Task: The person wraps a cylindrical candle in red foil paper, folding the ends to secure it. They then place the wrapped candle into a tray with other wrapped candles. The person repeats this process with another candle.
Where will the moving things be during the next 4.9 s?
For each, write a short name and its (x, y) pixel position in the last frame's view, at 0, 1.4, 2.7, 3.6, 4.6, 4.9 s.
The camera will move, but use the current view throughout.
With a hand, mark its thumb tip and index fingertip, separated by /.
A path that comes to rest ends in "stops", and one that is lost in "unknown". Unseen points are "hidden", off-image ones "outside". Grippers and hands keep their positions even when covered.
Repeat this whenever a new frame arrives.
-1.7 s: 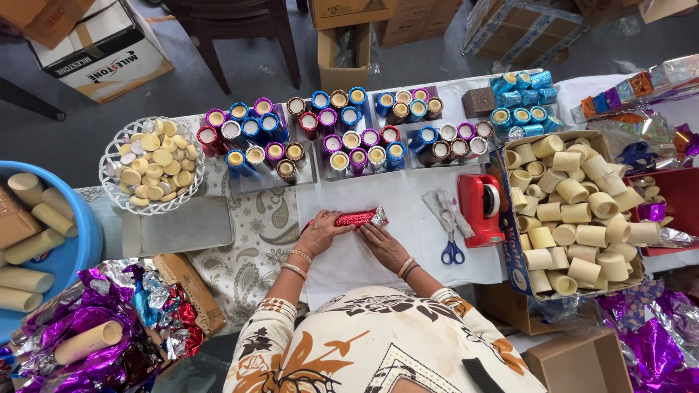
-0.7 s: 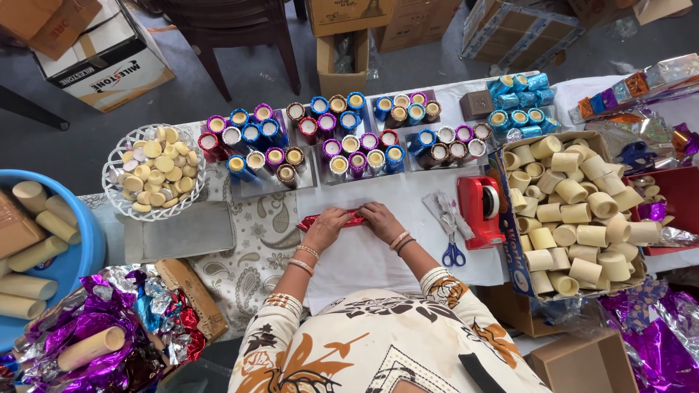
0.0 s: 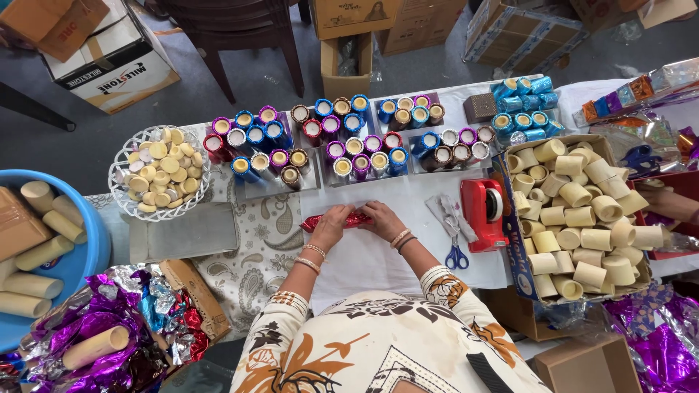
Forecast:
right hand: (359, 224)/(360, 213) (364, 215)/(362, 213) (371, 229)/(360, 213) (496, 238)/(497, 236) (499, 248)/(503, 249) (490, 252)/(492, 251)

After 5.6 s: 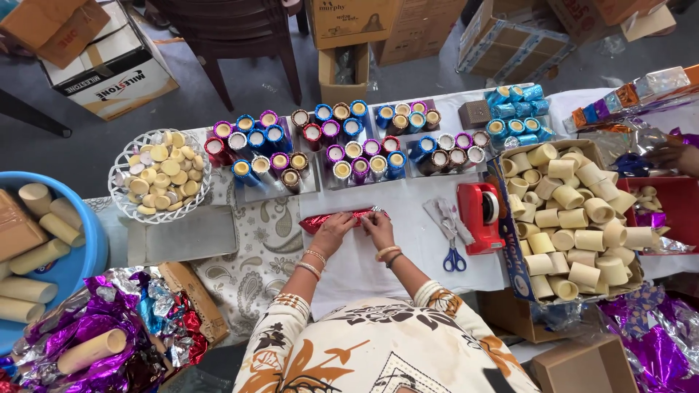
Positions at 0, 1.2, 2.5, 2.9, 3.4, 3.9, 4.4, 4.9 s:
red foil-wrapped cylindrical candle: (342, 219) (342, 220) (362, 218) (369, 212) stops
left hand: (344, 228)/(354, 219) (345, 228)/(355, 221) (367, 233)/(359, 210) (381, 221)/(365, 198) (369, 215)/(368, 202) (372, 207)/(370, 202) (373, 213)/(372, 199) (374, 217)/(373, 200)
right hand: (362, 216)/(363, 217) (362, 222)/(366, 209) (378, 243)/(376, 234) (377, 219)/(378, 201) (381, 216)/(379, 201) (377, 214)/(377, 201) (372, 211)/(373, 199) (371, 210)/(372, 200)

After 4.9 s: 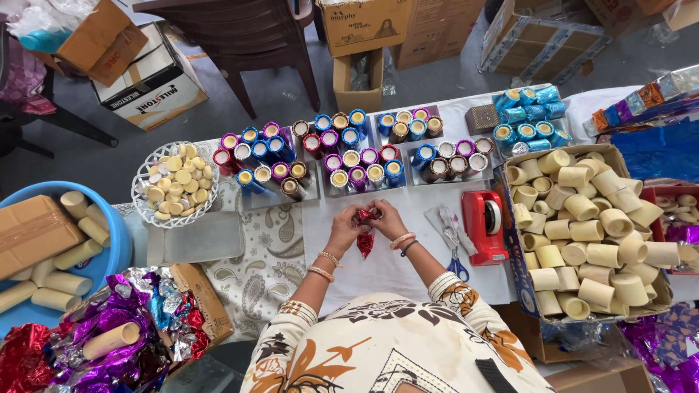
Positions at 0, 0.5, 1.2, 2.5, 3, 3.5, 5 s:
left hand: (366, 227)/(365, 210) (367, 226)/(363, 213) (366, 227)/(357, 206) (359, 229)/(363, 224) (360, 231)/(360, 226) (362, 232)/(364, 226) (355, 241)/(362, 229)
right hand: (365, 220)/(366, 210) (370, 221)/(370, 212) (365, 224)/(359, 211) (369, 240)/(367, 234) (369, 232)/(368, 223) (370, 234)/(369, 226) (372, 243)/(366, 231)

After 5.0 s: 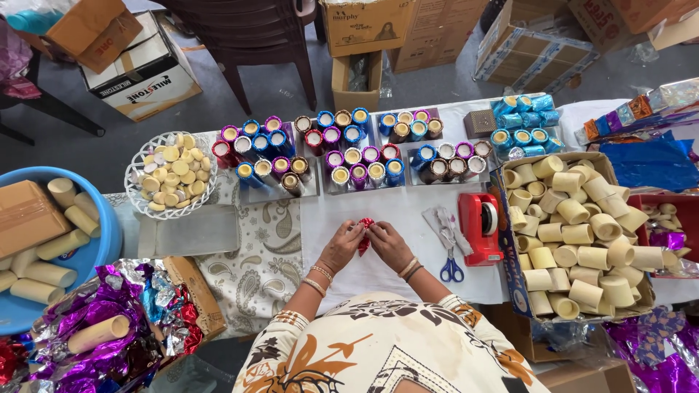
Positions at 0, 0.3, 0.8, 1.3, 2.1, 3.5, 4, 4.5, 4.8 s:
right hand: (372, 241)/(367, 228) (377, 239)/(367, 229) (372, 242)/(363, 228) (376, 244)/(365, 231) (492, 257)/(498, 251) (492, 263)/(491, 264) (383, 241)/(383, 241) (367, 231)/(369, 231) (367, 233)/(374, 229)

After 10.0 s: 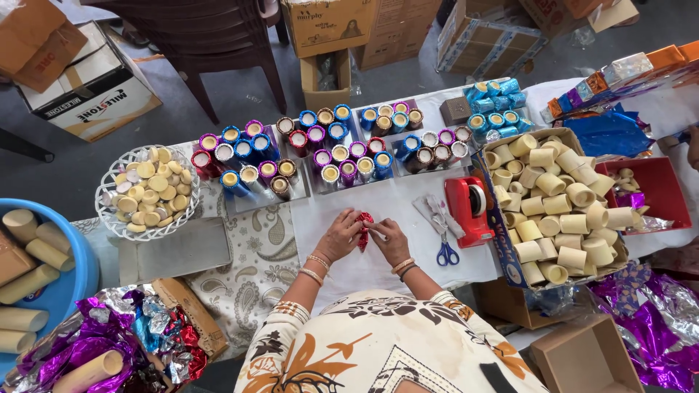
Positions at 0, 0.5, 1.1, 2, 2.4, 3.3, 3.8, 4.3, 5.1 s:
right hand: (370, 233)/(364, 221) (371, 228)/(368, 222) (372, 228)/(369, 220) (473, 229)/(477, 223) (483, 233)/(490, 228) (487, 228)/(491, 229) (485, 239)/(489, 241) (397, 240)/(397, 239) (368, 224)/(369, 224)

